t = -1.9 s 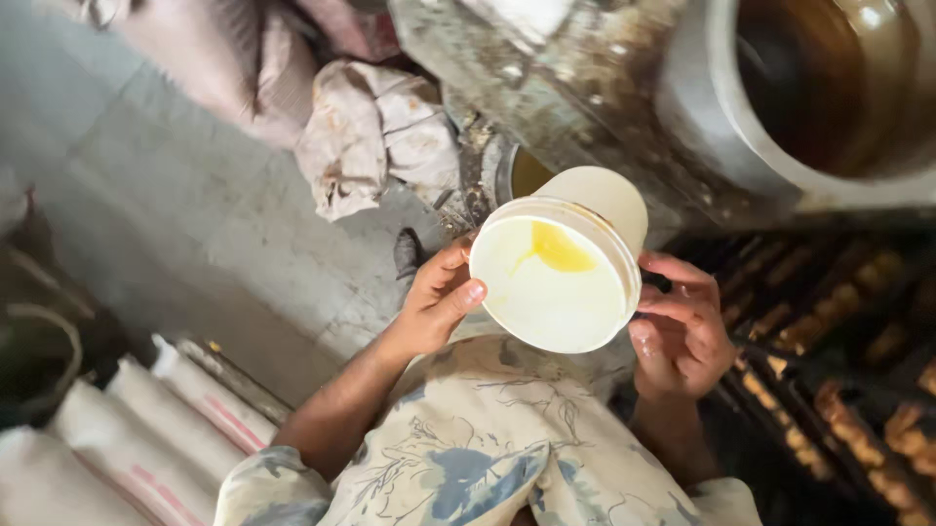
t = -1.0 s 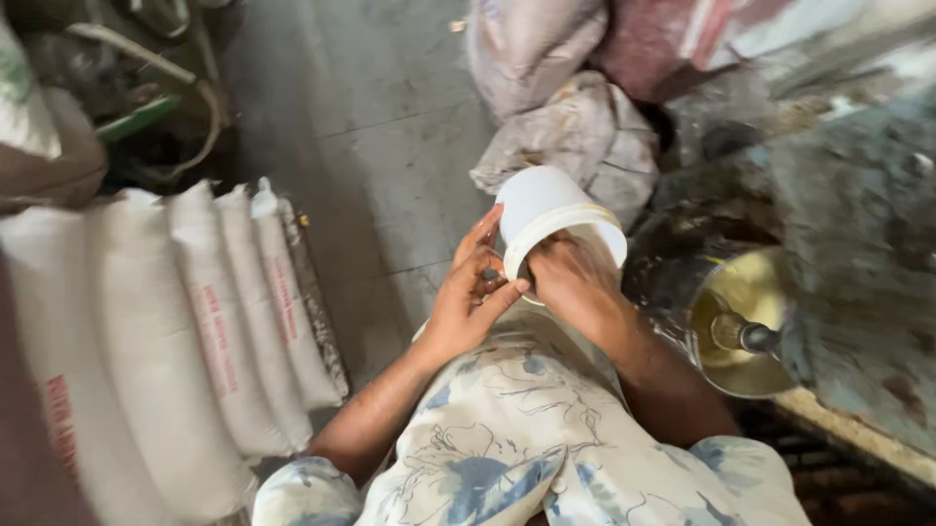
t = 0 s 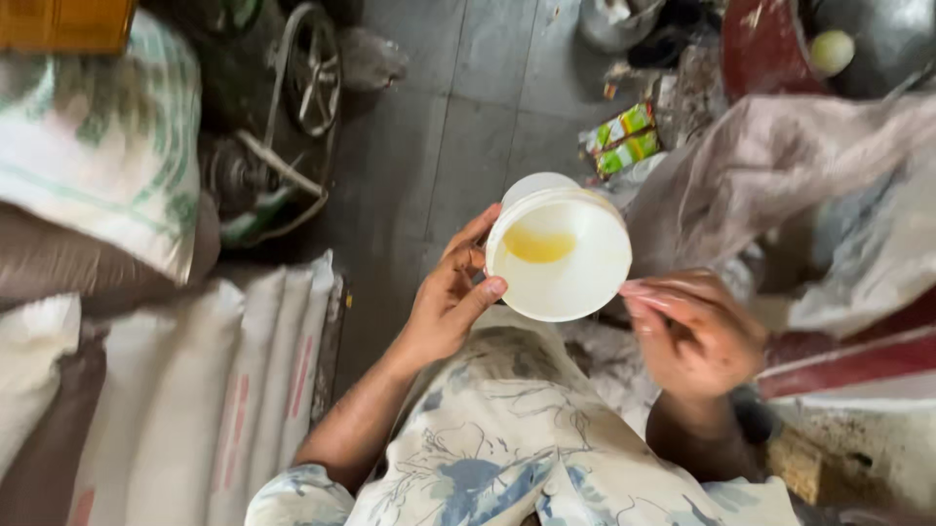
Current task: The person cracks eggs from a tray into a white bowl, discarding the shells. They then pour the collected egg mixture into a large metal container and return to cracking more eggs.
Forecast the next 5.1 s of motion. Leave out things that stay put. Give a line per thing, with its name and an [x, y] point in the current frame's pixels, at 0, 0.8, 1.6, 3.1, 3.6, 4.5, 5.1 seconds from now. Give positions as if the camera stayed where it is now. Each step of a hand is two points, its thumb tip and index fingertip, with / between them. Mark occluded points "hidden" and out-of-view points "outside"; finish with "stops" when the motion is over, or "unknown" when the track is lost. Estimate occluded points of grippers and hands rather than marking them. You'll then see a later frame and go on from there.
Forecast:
white plastic bowl: [559, 250] [597, 222] [637, 160] outside outside outside outside
white egg: hidden hidden [743, 189] [743, 189] [743, 189] [786, 129] outside
left hand: [501, 284]/[499, 277] [558, 259]/[545, 252] [590, 166]/[581, 161] outside outside outside outside
right hand: [635, 293]/[652, 288] [550, 240]/[546, 215] [628, 179]/[633, 165] [628, 39]/[678, 31] [697, 192]/[715, 213] [731, 137]/[794, 151] outside

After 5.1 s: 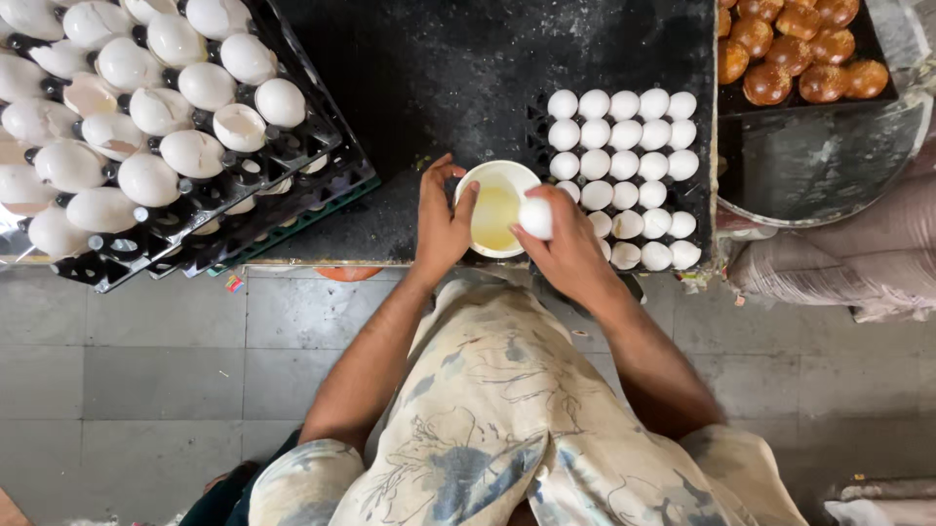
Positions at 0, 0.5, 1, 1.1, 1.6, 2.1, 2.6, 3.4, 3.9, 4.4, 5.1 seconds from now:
white egg: [537, 218] [578, 183] [681, 203] [691, 205] stops
white egg: [652, 194] [652, 194] [652, 194] [652, 194] [663, 190] [624, 231] [543, 229] [576, 206] [617, 207] [654, 207] [654, 207]
white egg: [624, 194] [624, 194] [624, 194] [624, 194] [624, 194] [624, 194] [624, 194] [624, 194] [624, 194] [565, 250] [539, 235]
left hand: [473, 185]/[457, 171] [469, 186]/[457, 172] [498, 206]/[465, 174] [546, 255]/[535, 215] [579, 253]/[575, 215] [483, 183]/[447, 143] [476, 179]/[462, 159] [470, 178]/[447, 153] [470, 179]/[443, 153] [464, 179]/[437, 154] [466, 180]/[449, 167]
right hand: [514, 229]/[535, 188] [541, 200]/[558, 163] [639, 209]/[662, 201] [639, 206]/[663, 198] [662, 197]/[673, 188] [597, 243]/[605, 216] [525, 240]/[537, 205] [555, 213]/[563, 183] [619, 214]/[643, 208] [541, 254]/[551, 229] [518, 247]/[533, 208]

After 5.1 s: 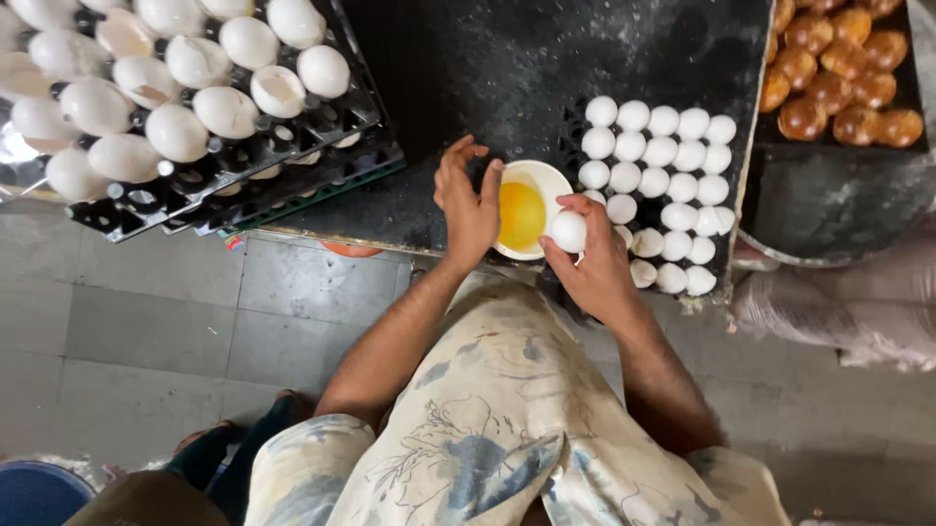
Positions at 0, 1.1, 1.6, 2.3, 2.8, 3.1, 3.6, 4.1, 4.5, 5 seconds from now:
white egg: [567, 231] [624, 208] [640, 212] [658, 217] stops
white egg: [620, 209] hidden [628, 206] [572, 234] [577, 205] [643, 192] [635, 212] stops
white egg: [592, 200] [592, 200] [592, 200] [592, 200] [592, 200] [592, 200] [592, 200] [598, 206] [657, 202] [580, 241]
right hand: [544, 240]/[565, 203] [599, 203]/[614, 179] [629, 213]/[645, 182] [549, 245]/[567, 206] [551, 209]/[578, 174] [608, 204]/[634, 171] [612, 203]/[630, 189] [615, 198]/[622, 173] [647, 226]/[674, 182] [553, 247]/[566, 215]

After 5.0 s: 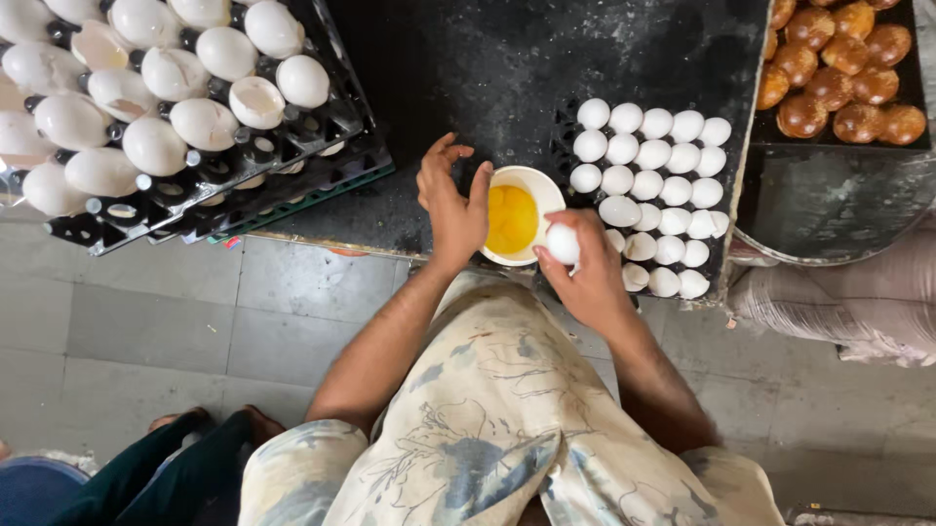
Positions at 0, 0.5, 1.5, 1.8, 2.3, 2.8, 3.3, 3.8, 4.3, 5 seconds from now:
white egg: [563, 243] [548, 217] [610, 205] [600, 202] stops
white egg: [706, 193] [706, 193] [706, 193] [711, 192] [705, 198] [567, 243] [541, 219] [548, 210] [604, 209] [710, 199]
right hand: [537, 249]/[549, 217] [523, 228]/[542, 195] [592, 222]/[615, 185] [705, 193]/[734, 180] [683, 215]/[717, 190] [541, 250]/[562, 213] [517, 228]/[541, 196] [526, 218]/[547, 181] [575, 217]/[595, 186] [671, 195]/[695, 192]

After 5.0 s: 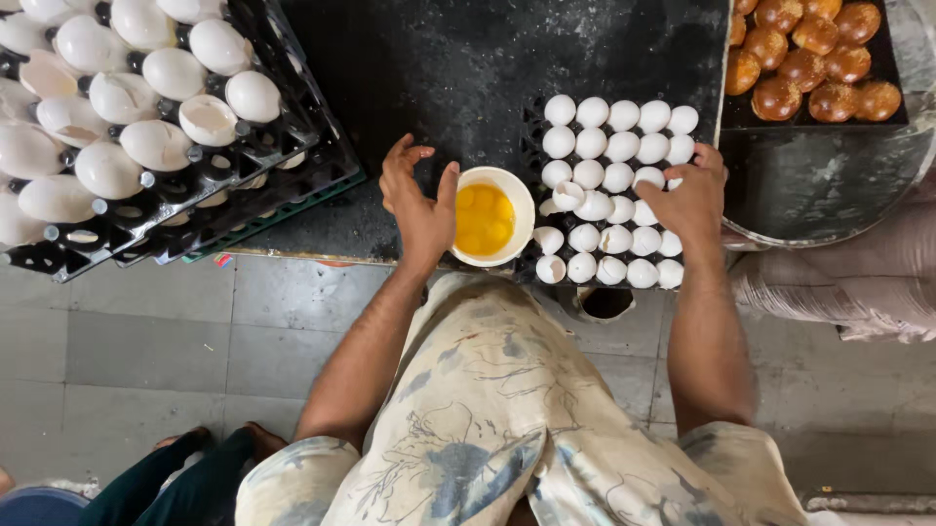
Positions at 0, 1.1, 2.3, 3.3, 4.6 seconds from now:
white egg: [648, 180] [515, 234] [644, 182] stops
white egg: [617, 177] [617, 177] [617, 177] [517, 247] [498, 214]
right hand: [642, 185]/[666, 181] [497, 242]/[509, 209] [619, 185]/[638, 171] [500, 252]/[507, 224] [481, 225]/[487, 184]

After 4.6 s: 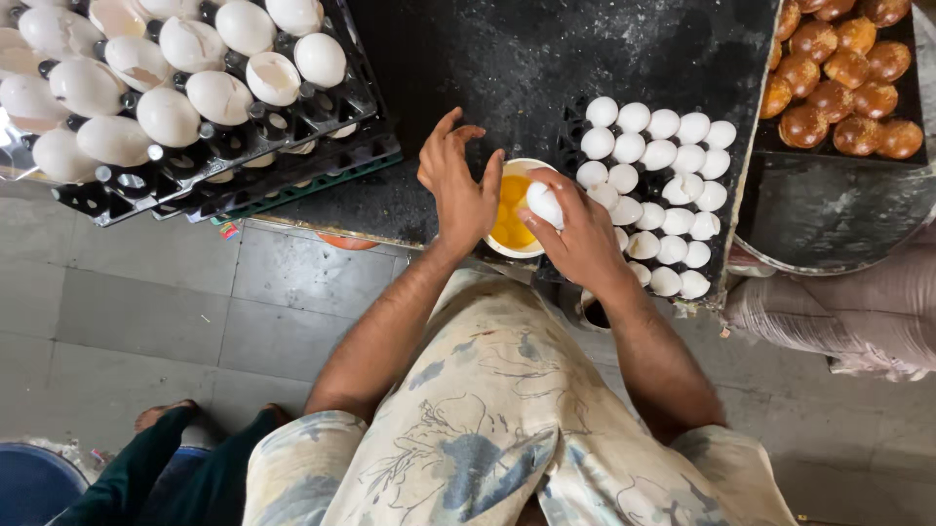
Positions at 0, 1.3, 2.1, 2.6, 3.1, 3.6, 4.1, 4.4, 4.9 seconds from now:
white egg: [544, 205] hidden [658, 186] stops
white egg: [622, 178] [622, 178] [621, 222] [561, 224] [552, 207] [592, 193] [628, 181] stops
white egg: [591, 174] [591, 174] [591, 174] [591, 174] [591, 174] [592, 176] [604, 230] [567, 241] [551, 208]
right hand: [523, 214]/[535, 173] [637, 188]/[646, 167] [600, 232]/[618, 199] [538, 232]/[562, 197] [526, 218]/[550, 179] [610, 176]/[624, 145] [589, 234]/[604, 205] [541, 245]/[558, 216] [530, 217]/[546, 187]

